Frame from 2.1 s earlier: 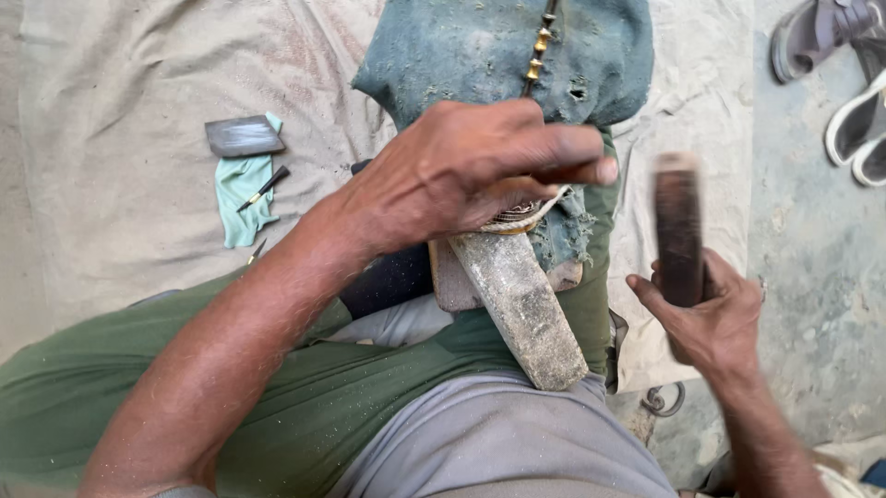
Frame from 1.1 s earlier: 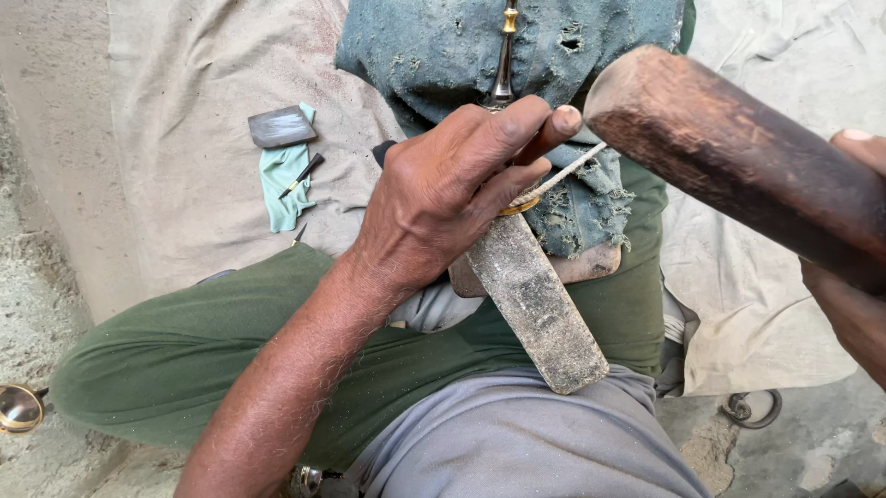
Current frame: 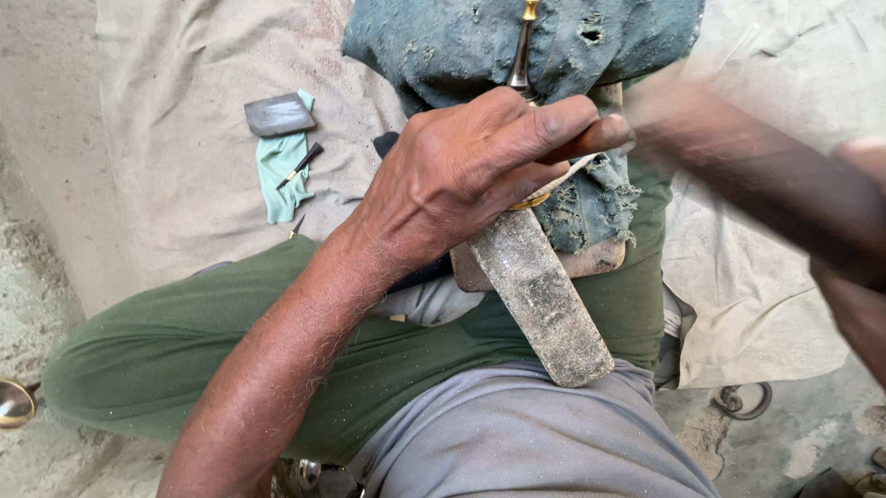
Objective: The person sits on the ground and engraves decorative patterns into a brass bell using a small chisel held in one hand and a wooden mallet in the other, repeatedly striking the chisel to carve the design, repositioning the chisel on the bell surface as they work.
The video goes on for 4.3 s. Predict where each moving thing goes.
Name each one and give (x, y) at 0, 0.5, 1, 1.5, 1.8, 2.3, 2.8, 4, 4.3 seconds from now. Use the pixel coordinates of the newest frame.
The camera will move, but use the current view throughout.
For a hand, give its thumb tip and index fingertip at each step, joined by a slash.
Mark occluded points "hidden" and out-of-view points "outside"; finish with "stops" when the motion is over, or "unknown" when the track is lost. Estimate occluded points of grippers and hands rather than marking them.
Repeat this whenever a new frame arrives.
dark wooden mallet stick: (782, 187) (763, 186) (631, 233) (617, 227) (626, 242) (717, 226) (793, 97) (652, 68) (668, 88)
small brown-handled chisel: (584, 141) (402, 139) (431, 208) (403, 128) (425, 150) (475, 158) (478, 157) (476, 158) (471, 159)
off-white cord: (561, 178) (561, 178) (521, 195) (524, 54) (545, 99) stops
left hand: (558, 170)/(577, 125) (439, 169)/(422, 135) (428, 223)/(427, 182) (421, 120)/(414, 84) (424, 173)/(426, 138) (499, 187)/(476, 130) (508, 179)/(476, 126) (512, 169)/(463, 134) (505, 174)/(450, 128)
right hand: (794, 260)/(811, 234) (694, 240)/(742, 184) (606, 263)/(641, 205) (593, 260)/(626, 201) (606, 278)/(639, 223) (640, 288)/(663, 241) (679, 228)/(704, 185) (826, 64)/(754, 26) (835, 78)/(759, 33)

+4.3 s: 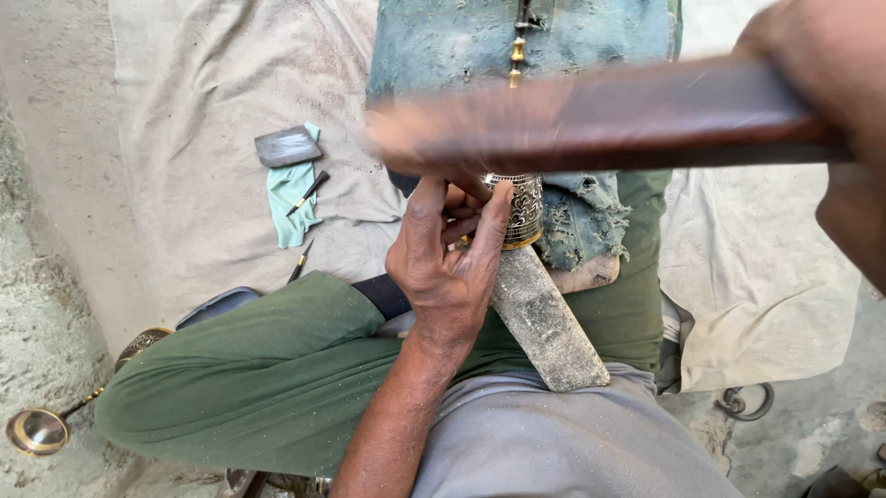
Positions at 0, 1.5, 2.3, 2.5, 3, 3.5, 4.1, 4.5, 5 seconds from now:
dark wooden mallet stick: (651, 118) (673, 62) (676, 124) (682, 128) (717, 77) (836, 131) (819, 131) (842, 116) (865, 119)
small brown-handled chisel: (471, 187) (479, 178) (491, 174) (494, 174) (503, 175) (502, 142) (578, 163) (575, 162) (571, 145)
left hand: (503, 198)/(450, 160) (505, 199)/(475, 149) (509, 201)/(486, 148) (512, 202)/(491, 145) (515, 199)/(503, 136) (517, 180)/(503, 113) (553, 198)/(593, 126) (553, 201)/(582, 120) (552, 184)/(574, 108)
right hand: (800, 108)/(729, 69) (745, 98)/(731, 66) (761, 151)/(762, 114) (755, 149)/(760, 108) (768, 143)/(769, 111) (763, 214)/(796, 147) (759, 227)/(783, 197) (762, 210)/(784, 179) (776, 159)/(773, 142)

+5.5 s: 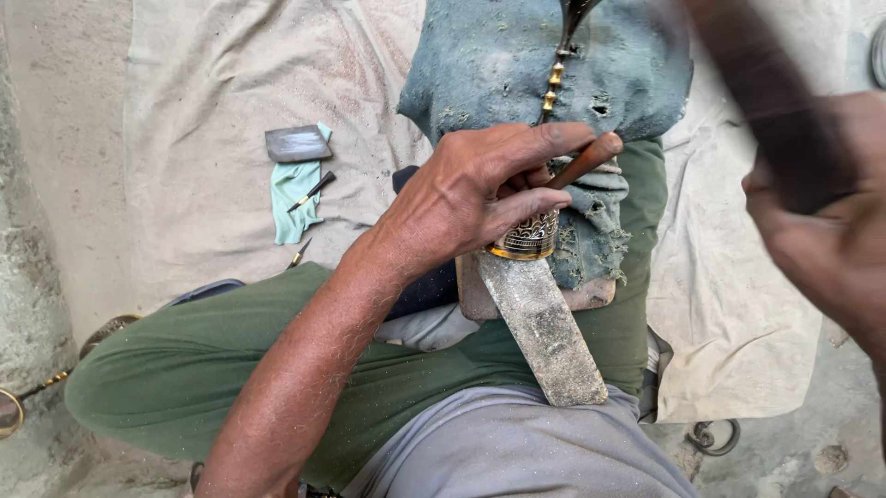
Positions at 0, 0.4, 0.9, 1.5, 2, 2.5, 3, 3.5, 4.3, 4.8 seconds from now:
dark wooden mallet stick: (775, 118) (809, 118) (852, 130) (883, 140) (858, 130) (838, 123) (876, 118) (873, 256) hidden hidden
left hand: (564, 201)/(589, 127) (568, 200)/(590, 121) (572, 197)/(594, 120) (570, 195)/(591, 115) (570, 194)/(581, 115) (569, 196)/(580, 121) (571, 202)/(598, 128) (570, 210)/(597, 136) (560, 207)/(577, 144) (557, 215)/(580, 147)
right hand: (753, 181)/(783, 129) (755, 181)/(768, 138) (764, 161)/(783, 117) (817, 168)/(824, 156) (828, 171)/(839, 176) (805, 145)/(817, 157) (850, 210)/(860, 225) (848, 219)/(860, 237) (847, 226)/(866, 217) (840, 211)/(866, 216)

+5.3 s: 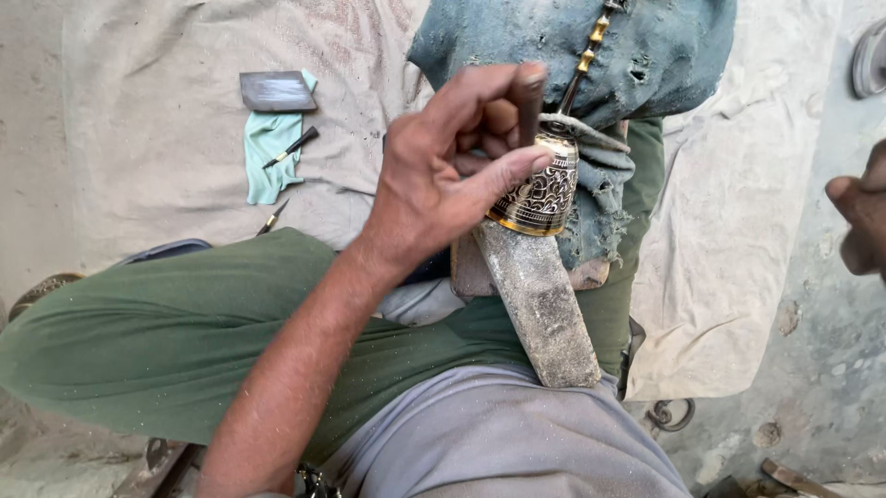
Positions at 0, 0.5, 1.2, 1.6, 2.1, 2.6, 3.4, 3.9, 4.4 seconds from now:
dark wooden mallet stick: hidden (710, 38) (692, 86) (591, 140) (734, 162) (662, 113) (733, 98) (631, 128) (660, 61)
small brown-handled chisel: (529, 113) (505, 156) (466, 155) (474, 181) (478, 147) (496, 147) (491, 139) (481, 149) (474, 138)
left hand: (543, 165)/(529, 88) (534, 175)/(505, 133) (497, 170)/(454, 118) (474, 212)/(483, 164) (496, 188)/(472, 119) (514, 173)/(497, 117) (510, 171)/(488, 103) (505, 168)/(480, 119) (497, 171)/(467, 113)
right hand: (819, 187)/(843, 203) (813, 134)/(831, 135) (757, 148)/(770, 134) (557, 249)/(552, 208) (660, 233)/(700, 173) (739, 175)/(771, 135) (728, 161)/(720, 97) (734, 171)/(713, 111) (722, 192)/(711, 112)

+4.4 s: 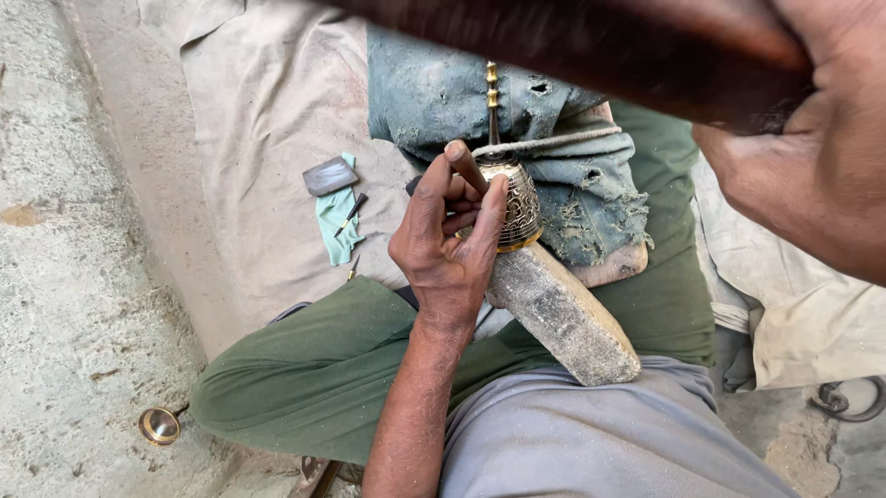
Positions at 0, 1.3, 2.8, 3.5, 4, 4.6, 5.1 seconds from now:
dark wooden mallet stick: (609, 41) (677, 77) (654, 110) (685, 116) (534, 111) (571, 96) (859, 74)
small brown-handled chisel: (468, 169) (464, 172) (461, 183) (482, 184) (411, 189) (393, 182) (487, 141)
left hand: (500, 189)/(453, 152) (495, 188)/(449, 151) (494, 192)/(455, 164) (506, 193)/(476, 173) (417, 169)/(403, 167) (409, 159)/(384, 158) (518, 173)/(483, 117)
right hand: (738, 142)/(678, 71) (709, 104)/(674, 26) (771, 151)/(750, 78) (817, 120)/(782, 74) (532, 230)/(551, 145) (558, 206)/(570, 154) (736, 156)/(776, 94)

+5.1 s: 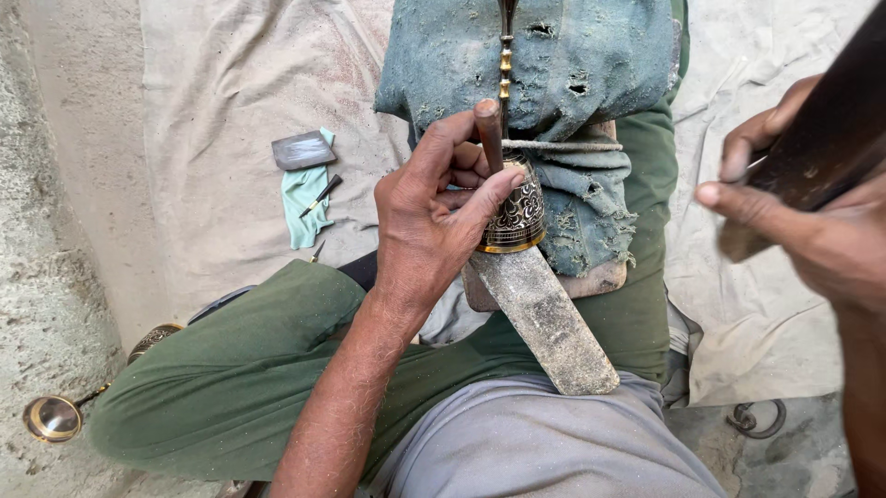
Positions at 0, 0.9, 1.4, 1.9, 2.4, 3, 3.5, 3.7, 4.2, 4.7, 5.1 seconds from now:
dark wooden mallet stick: (831, 131) (784, 31) (676, 38) (804, 126) (708, 97) (829, 100) (816, 101) (844, 103) (748, 129) (777, 116) (751, 143)
small brown-handled chisel: (491, 138) (502, 141) (462, 149) (508, 127) (530, 133) (539, 131) (557, 135) (562, 133) (570, 139) (577, 142) (577, 145)
left hand: (517, 175)/(493, 112) (520, 179)/(497, 114) (495, 177)/(451, 110) (526, 171)/(506, 104) (534, 175)/(525, 98) (539, 176)/(536, 98) (548, 177)/(549, 104) (548, 180)/(558, 105) (554, 186)/(575, 105) (555, 189)/(579, 111) (556, 193)/(586, 114)
right hand: (717, 190)/(759, 139) (749, 107)/(743, 69) (736, 124)/(747, 79) (720, 160)/(735, 130) (779, 147)/(779, 103) (773, 160)/(766, 129) (805, 149)/(799, 124) (795, 166)/(797, 145) (800, 182)/(789, 170) (832, 170)/(834, 141) (792, 198)/(808, 164)

